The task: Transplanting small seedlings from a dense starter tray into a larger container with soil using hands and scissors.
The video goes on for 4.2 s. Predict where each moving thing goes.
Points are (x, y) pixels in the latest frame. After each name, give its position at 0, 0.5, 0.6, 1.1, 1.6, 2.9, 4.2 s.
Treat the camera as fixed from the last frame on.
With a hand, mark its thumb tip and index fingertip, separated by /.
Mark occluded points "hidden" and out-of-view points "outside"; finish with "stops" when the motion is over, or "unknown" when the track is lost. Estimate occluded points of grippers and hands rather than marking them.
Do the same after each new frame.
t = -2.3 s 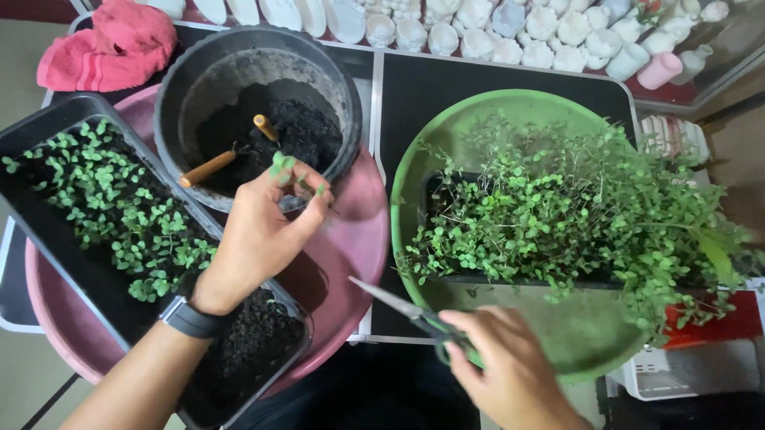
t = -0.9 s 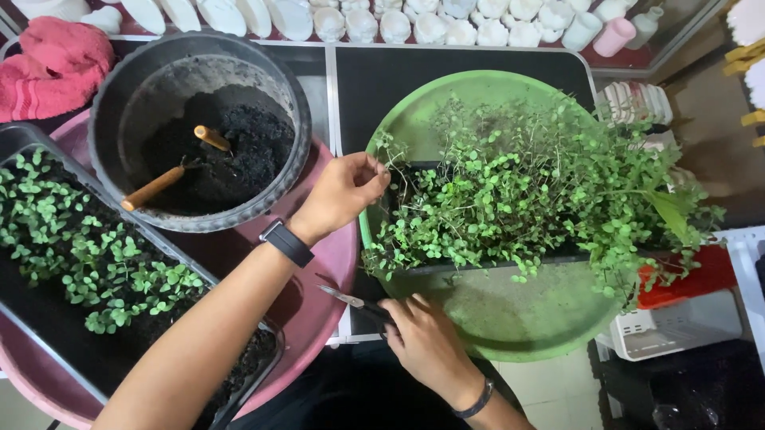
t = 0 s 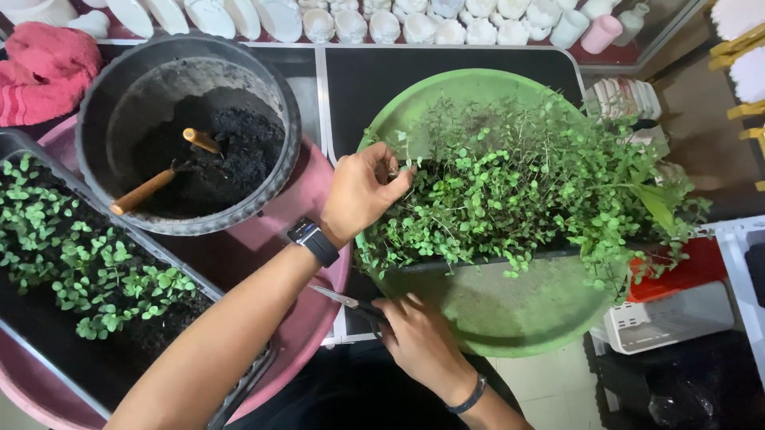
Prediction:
green-handled scissors: (359, 306) (358, 305) (356, 306) (340, 290) (280, 313) stops
small green seedling: (402, 158) (392, 135) (381, 134) (291, 159) (155, 252) (95, 335) (122, 331)
left hand: (410, 169)/(389, 180) (409, 150)/(387, 155) (404, 155)/(379, 150) (266, 182)/(292, 199) (147, 286)/(184, 293) (98, 347)/(92, 335) (130, 326)/(123, 328)
right hand: (385, 330)/(376, 304) (385, 329)/(375, 305) (385, 327)/(376, 305) (356, 314)/(354, 293) (268, 321)/(267, 302) (119, 324)/(73, 324) (161, 328)/(146, 331)

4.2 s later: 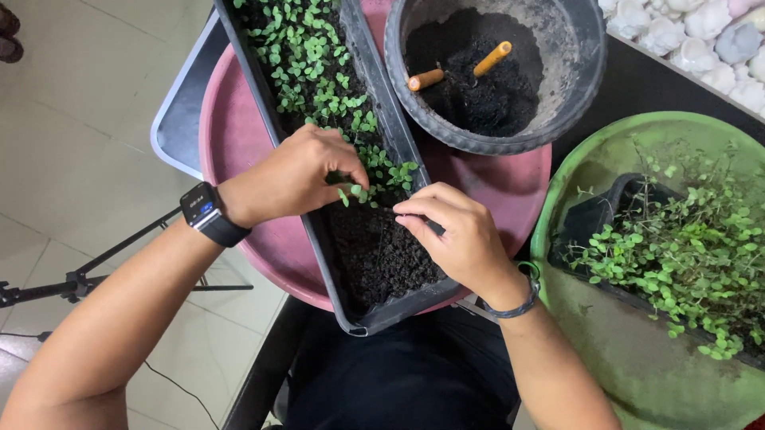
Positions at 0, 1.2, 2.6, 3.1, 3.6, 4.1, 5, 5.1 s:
small green seedling: (356, 193) (378, 191) (391, 200) (389, 202) (389, 203) (367, 188) stops
thin brown stick: (392, 211) (433, 207) (443, 211) (443, 212) (443, 213) (477, 242) (388, 221) (389, 220)
left hand: (361, 193)/(360, 192) (366, 195)/(364, 189) (380, 199)/(366, 203) (378, 196)/(359, 202) (374, 199)/(366, 201) (301, 140)/(291, 110) (299, 192)/(294, 161) (300, 193)/(294, 161)
right hand: (403, 212)/(392, 207) (484, 216)/(479, 210) (486, 221)/(481, 219) (482, 220)/(478, 220) (483, 222)/(478, 219) (540, 260)/(527, 252) (413, 257)/(397, 240) (416, 259)/(399, 244)

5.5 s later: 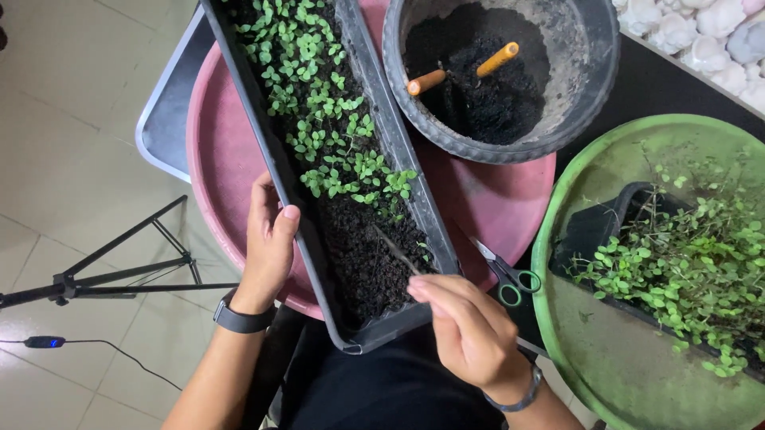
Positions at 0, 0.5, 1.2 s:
thin brown stick: (400, 254) (414, 248) (416, 248)
right hand: (433, 300)/(420, 283) (443, 290)/(426, 270) (448, 287)/(429, 270)

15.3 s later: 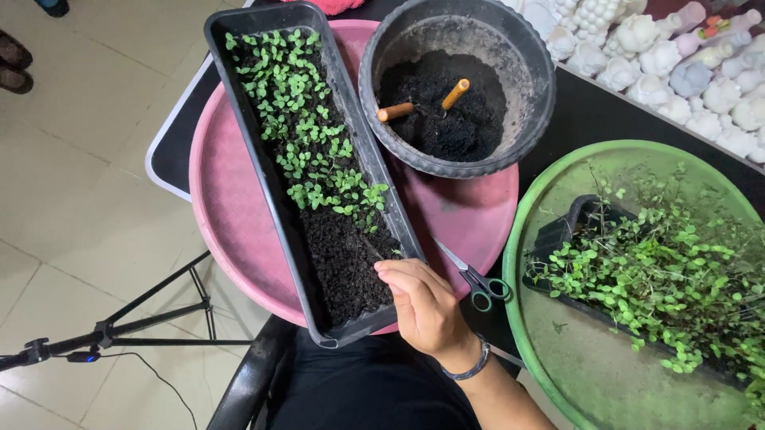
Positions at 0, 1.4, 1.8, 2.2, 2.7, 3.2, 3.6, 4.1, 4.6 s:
thin brown stick: (374, 250) (375, 251) (357, 263) (348, 253) (349, 242) (347, 251) (345, 255) (343, 252) (337, 234)
right hand: (392, 284)/(382, 273) (391, 285)/(384, 273) (391, 285)/(381, 278) (367, 283)/(357, 278) (372, 263)/(364, 255) (367, 264)/(361, 263) (362, 275)/(355, 272) (361, 271)/(352, 267) (354, 252)/(345, 254)

